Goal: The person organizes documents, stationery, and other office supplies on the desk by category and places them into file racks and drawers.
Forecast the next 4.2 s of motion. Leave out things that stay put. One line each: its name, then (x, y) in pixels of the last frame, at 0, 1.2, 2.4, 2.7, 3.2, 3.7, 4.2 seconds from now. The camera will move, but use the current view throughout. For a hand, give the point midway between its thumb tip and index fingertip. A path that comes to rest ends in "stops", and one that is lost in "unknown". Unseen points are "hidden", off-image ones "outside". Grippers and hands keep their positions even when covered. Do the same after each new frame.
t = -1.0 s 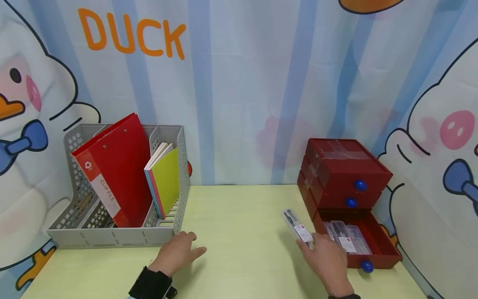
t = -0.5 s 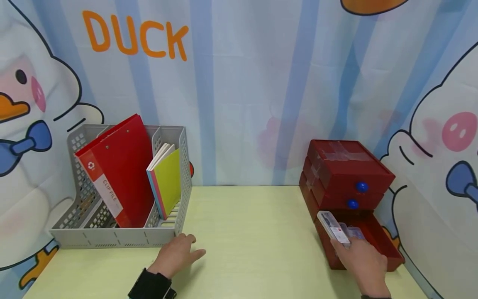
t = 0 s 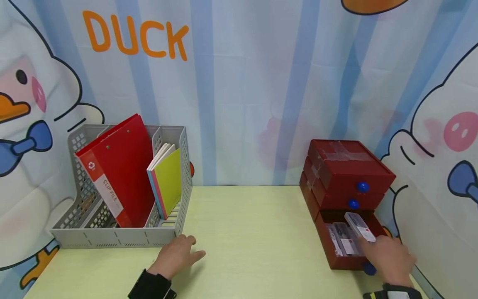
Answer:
clear plastic pen case with white label: (361, 228) (370, 236) (371, 237) (371, 237) hidden hidden hidden
dark red drawer with blue knob: (359, 243) (359, 243) (360, 244) (358, 240) (352, 229) (346, 221) (340, 216)
right hand: (359, 239) (371, 245) (361, 265) (358, 259) (350, 239) (341, 226) (337, 218)

